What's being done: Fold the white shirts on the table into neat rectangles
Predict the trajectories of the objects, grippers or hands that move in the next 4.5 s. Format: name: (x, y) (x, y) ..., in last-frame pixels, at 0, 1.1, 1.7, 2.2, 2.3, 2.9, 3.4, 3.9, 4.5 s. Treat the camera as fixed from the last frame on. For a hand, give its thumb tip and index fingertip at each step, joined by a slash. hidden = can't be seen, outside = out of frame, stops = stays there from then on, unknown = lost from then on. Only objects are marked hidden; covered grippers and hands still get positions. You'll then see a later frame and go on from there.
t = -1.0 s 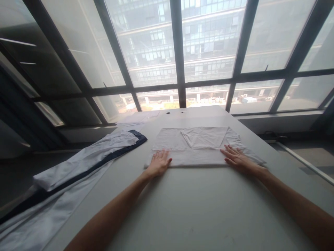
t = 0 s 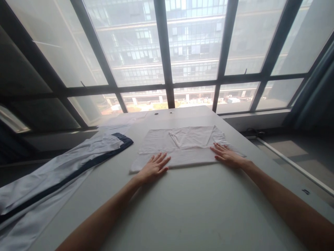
white shirt: (185, 147) (185, 147) (186, 149) (189, 161) (189, 163) stops
left hand: (168, 168)/(171, 158) (174, 173)/(179, 163) (175, 174)/(178, 167) (184, 192)/(183, 185) (185, 195)/(183, 190) unknown
right hand: (214, 157)/(210, 148) (201, 169)/(193, 159) (201, 170)/(194, 162) (200, 183)/(207, 181) (200, 185)/(208, 185) (191, 195)/(182, 173) (224, 172)/(218, 158) (227, 170)/(221, 157) (229, 154)/(224, 145)

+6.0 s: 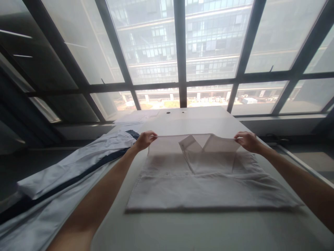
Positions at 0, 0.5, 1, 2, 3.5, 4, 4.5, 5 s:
white shirt: (201, 172) (203, 178) stops
left hand: (158, 137)/(158, 138) (154, 158)/(154, 158) (152, 169)/(153, 171) (199, 161)/(198, 152) (174, 165)/(175, 156) stops

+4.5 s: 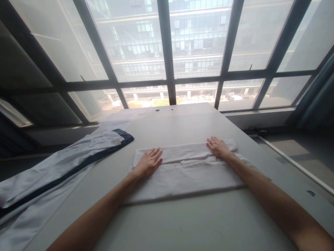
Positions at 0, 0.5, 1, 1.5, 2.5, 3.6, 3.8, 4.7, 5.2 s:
right hand: (208, 143)/(208, 139) (209, 144)/(209, 140) (209, 144)/(209, 140) (211, 143)/(211, 139) (197, 153)/(193, 146) (194, 159)/(189, 153) (194, 159)/(189, 153) (197, 147)/(193, 141) (216, 144)/(218, 139)

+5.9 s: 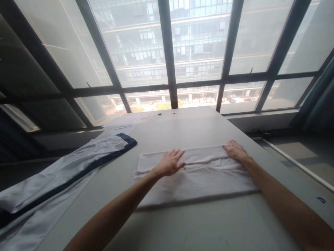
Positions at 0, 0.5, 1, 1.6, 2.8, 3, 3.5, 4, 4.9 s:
white shirt: (194, 174) (194, 174) (194, 174) (194, 174) (178, 175) stops
left hand: (186, 163)/(185, 152) (182, 158)/(180, 150) (166, 156)/(165, 152) (217, 166)/(213, 156) (196, 142)/(201, 144) (198, 146)/(201, 147) (197, 147)/(203, 146) (198, 144)/(201, 146) (196, 150)/(194, 145)
right hand: (224, 145)/(228, 141) (224, 145)/(228, 142) (235, 141)/(235, 142) (245, 152)/(244, 156) (202, 159)/(200, 149) (203, 154)/(200, 151) (216, 183)/(207, 169) (213, 192)/(198, 179) (201, 188)/(196, 169)

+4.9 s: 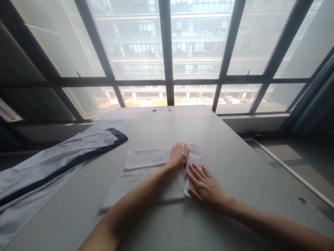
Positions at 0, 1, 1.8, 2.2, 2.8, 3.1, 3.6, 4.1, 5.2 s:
white shirt: (164, 175) (164, 175) (164, 175) (164, 175) (164, 175) (164, 175) (167, 176) (168, 173) (185, 171)
left hand: (189, 150)/(187, 144) (206, 167)/(204, 154) (189, 152)/(190, 147) (181, 144)/(182, 137) (143, 152)/(144, 148) (120, 173)/(118, 170) (127, 173)/(125, 174) (133, 159)/(139, 149) (179, 160)/(179, 151)
right hand: (190, 187)/(186, 169) (203, 151)/(201, 144) (187, 190)/(177, 187) (197, 156)/(192, 150) (196, 160)/(193, 153) stops

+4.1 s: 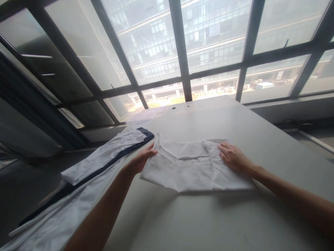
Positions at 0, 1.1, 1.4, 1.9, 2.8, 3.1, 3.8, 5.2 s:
white shirt: (193, 165) (210, 164) stops
left hand: (161, 152)/(164, 143) (203, 153)/(201, 145) (202, 185)/(201, 161) (178, 188)/(191, 182) (199, 151)/(197, 143) (198, 151)/(196, 143) (205, 158)/(200, 147) (206, 151)/(205, 142)
right hand: (221, 154)/(217, 148) (221, 153)/(217, 148) (221, 153)/(217, 148) (221, 153)/(217, 147) (221, 154)/(217, 147) (220, 153)/(217, 147) (220, 153)/(217, 147) (208, 147)/(212, 140)

